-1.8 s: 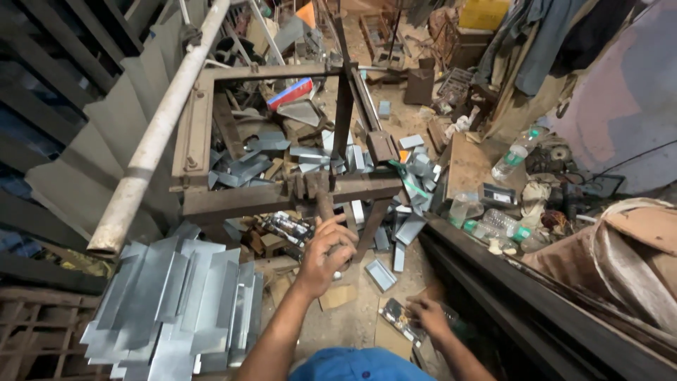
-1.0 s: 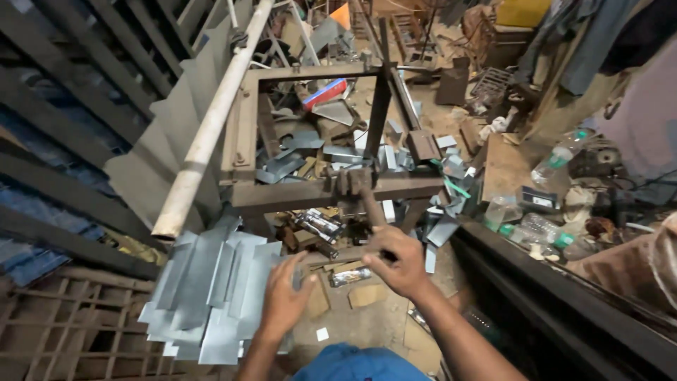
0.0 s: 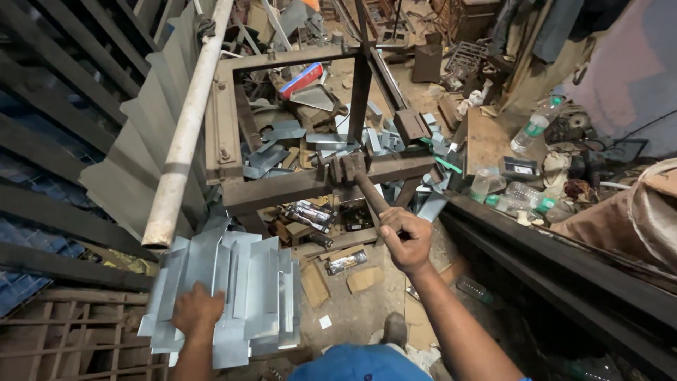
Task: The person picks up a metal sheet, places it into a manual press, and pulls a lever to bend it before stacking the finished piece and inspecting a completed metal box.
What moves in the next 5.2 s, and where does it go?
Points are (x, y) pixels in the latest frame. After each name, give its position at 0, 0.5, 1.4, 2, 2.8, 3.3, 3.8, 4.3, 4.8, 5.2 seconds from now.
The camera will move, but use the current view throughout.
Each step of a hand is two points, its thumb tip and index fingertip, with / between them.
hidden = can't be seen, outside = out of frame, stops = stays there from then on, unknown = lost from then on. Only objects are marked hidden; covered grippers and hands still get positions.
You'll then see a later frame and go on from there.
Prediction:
rusty press lever: (378, 202) (378, 199) (383, 202) (384, 202) (385, 203) (377, 162) (360, 79) (350, 70) stops
flanged galvanized metal sheet: (204, 271) (205, 271) (211, 273) (217, 273) (306, 233) (327, 247) (364, 242) (369, 230) stops
left hand: (222, 292)/(200, 287) (223, 286)/(189, 283) (232, 286)/(198, 279) (240, 289)/(207, 277) (284, 241)/(303, 234) (321, 270)/(319, 250) (354, 251)/(346, 240) (358, 232)/(349, 224) stops
right hand: (382, 225)/(387, 236) (382, 228)/(390, 237) (386, 227)/(393, 238) (387, 228)/(394, 239) (384, 239)/(395, 242) (370, 139)/(375, 150) (345, 72)/(358, 44) (350, 94)/(355, 41) stops

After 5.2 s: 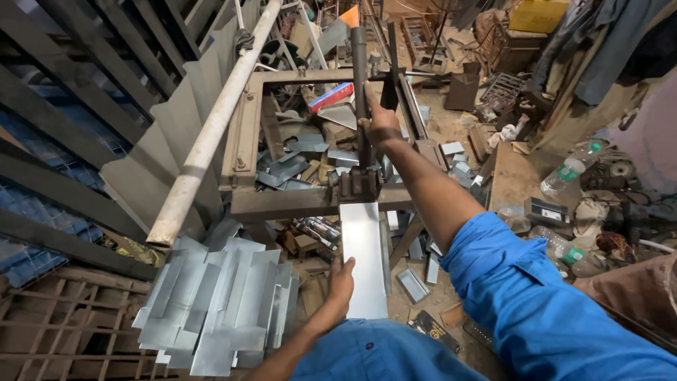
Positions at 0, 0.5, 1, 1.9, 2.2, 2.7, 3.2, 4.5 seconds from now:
rusty press lever: (362, 101) (363, 99) (364, 102) (372, 117) (371, 120) (369, 135) (367, 134) (376, 222)
flanged galvanized metal sheet: (364, 260) (363, 248) (362, 245) (360, 238) (360, 241) (359, 246) (357, 255) (363, 250)
left hand: (352, 259)/(345, 253) (350, 242)/(347, 237) (348, 239)/(347, 233) (345, 224)/(339, 223) (345, 227)/(342, 226) (345, 218)/(331, 209) (372, 65)/(384, 81) (346, 216)/(337, 227)
right hand: (361, 122)/(369, 82) (363, 123)/(370, 82) (362, 127)/(371, 86) (368, 144)/(377, 124) (350, 76)/(381, 25) (359, 67)/(360, 74) (389, 78)/(362, 87) (384, 213)/(371, 221)

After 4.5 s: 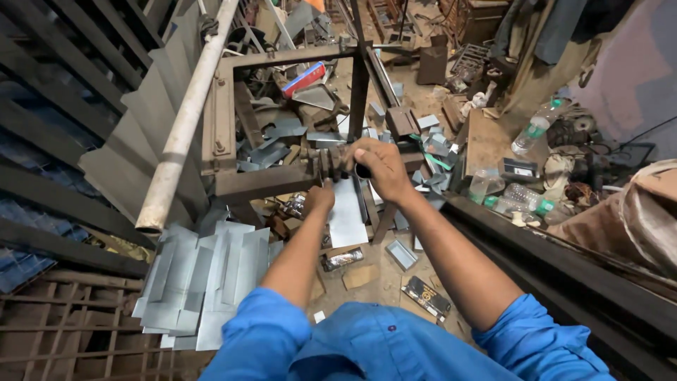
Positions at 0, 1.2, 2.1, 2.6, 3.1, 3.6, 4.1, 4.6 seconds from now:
rusty press lever: (354, 164) (356, 169) (362, 182) (361, 172) (356, 167) (353, 168) (357, 177) (356, 178)
flanged galvanized metal sheet: (347, 213) (346, 216) (347, 214) (347, 214) (342, 204) (340, 205) (324, 184) (324, 184)
left hand: (328, 180)/(321, 193) (323, 185)/(320, 191) (377, 152)/(388, 157) (323, 179)/(315, 190) (324, 184)/(324, 196) (322, 182)/(321, 194) (364, 179)/(371, 158) (365, 183)/(371, 170)
right hand: (360, 154)/(350, 164) (370, 159)/(363, 178) (373, 169)/(359, 174) (369, 161)/(362, 180) (362, 157)/(360, 178) (367, 169)/(363, 185) (366, 177)/(359, 189) (372, 184)/(366, 180)

